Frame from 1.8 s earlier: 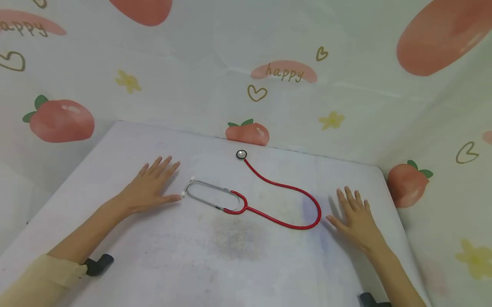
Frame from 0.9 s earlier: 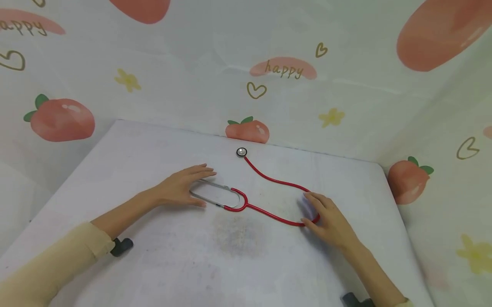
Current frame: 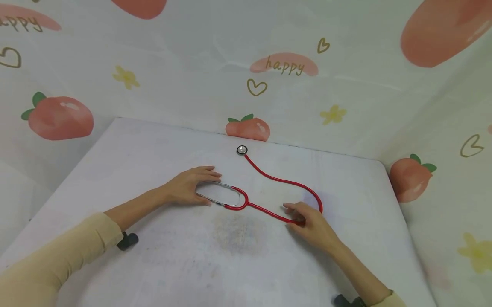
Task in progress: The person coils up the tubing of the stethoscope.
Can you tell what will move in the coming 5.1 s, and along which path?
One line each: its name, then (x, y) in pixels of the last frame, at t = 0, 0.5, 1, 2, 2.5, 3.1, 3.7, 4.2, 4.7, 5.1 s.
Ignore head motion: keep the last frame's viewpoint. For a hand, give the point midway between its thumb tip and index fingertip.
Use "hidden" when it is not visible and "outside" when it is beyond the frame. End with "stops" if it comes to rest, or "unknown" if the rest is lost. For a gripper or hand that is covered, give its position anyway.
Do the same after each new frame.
red stethoscope: (258, 196) (259, 197) (260, 188) (261, 180) (264, 187) (264, 186) (262, 187) (260, 189) (261, 186) (257, 174)
left hand: (212, 193) (212, 193) (214, 186) (216, 183) (227, 191) (237, 188) (242, 186) (244, 193) (242, 191) (235, 184)
right hand: (284, 218) (285, 222) (291, 212) (296, 185) (288, 173) (273, 168) (260, 171) (253, 174) (262, 170) (280, 158)

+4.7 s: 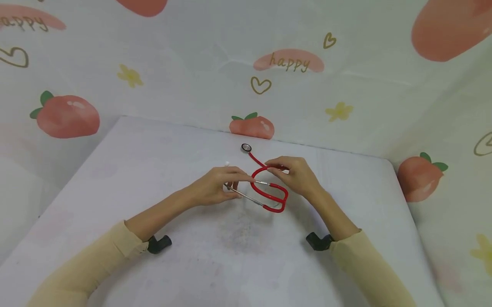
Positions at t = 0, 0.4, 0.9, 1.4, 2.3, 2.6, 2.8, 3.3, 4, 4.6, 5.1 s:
red stethoscope: (264, 185) (261, 173) (259, 167) (260, 167) (252, 162) (249, 163) (249, 164) (250, 169) (252, 179) (254, 180) (256, 179)
left hand: (246, 190) (239, 183) (235, 172) (236, 168) (232, 159) (231, 158) (230, 160) (233, 166) (239, 178) (240, 182) (240, 183)
right hand: (266, 169) (285, 156) (287, 156) (285, 161) (266, 184) (262, 190) (261, 192) (264, 189) (262, 179) (260, 168) (260, 156)

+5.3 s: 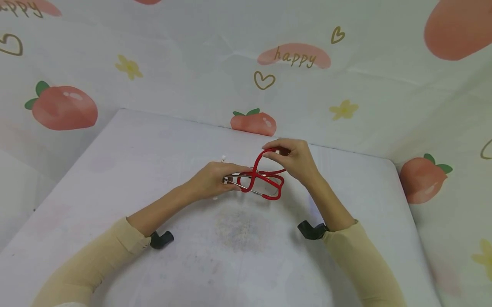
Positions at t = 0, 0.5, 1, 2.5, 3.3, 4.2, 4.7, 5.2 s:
red stethoscope: (258, 177) (259, 178) (260, 180) (255, 168) (244, 154) (243, 156) (237, 144) (238, 145)
left hand: (243, 182) (246, 181) (249, 182) (240, 168) (230, 154) (230, 155) (223, 145) (223, 144)
right hand: (262, 152) (263, 149) (254, 151) (257, 173) (259, 188) (259, 200) (266, 188) (268, 189)

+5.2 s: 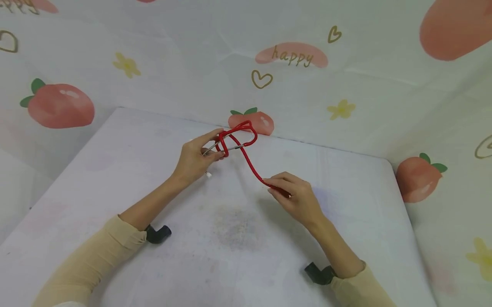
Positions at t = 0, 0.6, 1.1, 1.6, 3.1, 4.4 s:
red stethoscope: (235, 143) (244, 158) (246, 167) (244, 170) (254, 183) (251, 171)
left hand: (221, 143) (231, 156) (233, 163) (234, 170) (243, 181) (239, 171)
right hand: (265, 188) (255, 197) (248, 192) (252, 177) (254, 163) (258, 164)

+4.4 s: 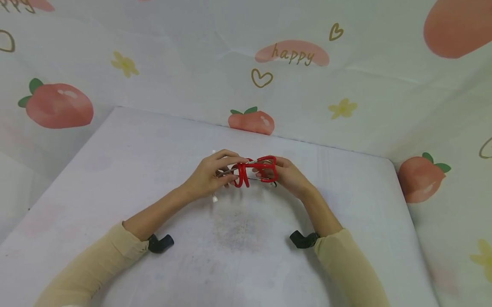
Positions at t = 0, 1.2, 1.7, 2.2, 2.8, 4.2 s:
red stethoscope: (251, 171) (243, 159) (244, 161) (247, 166) (249, 166) (253, 162)
left hand: (239, 171) (231, 159) (231, 160) (236, 166) (237, 167) (246, 166)
right hand: (258, 164) (254, 180) (258, 180) (260, 176) (267, 159) (272, 161)

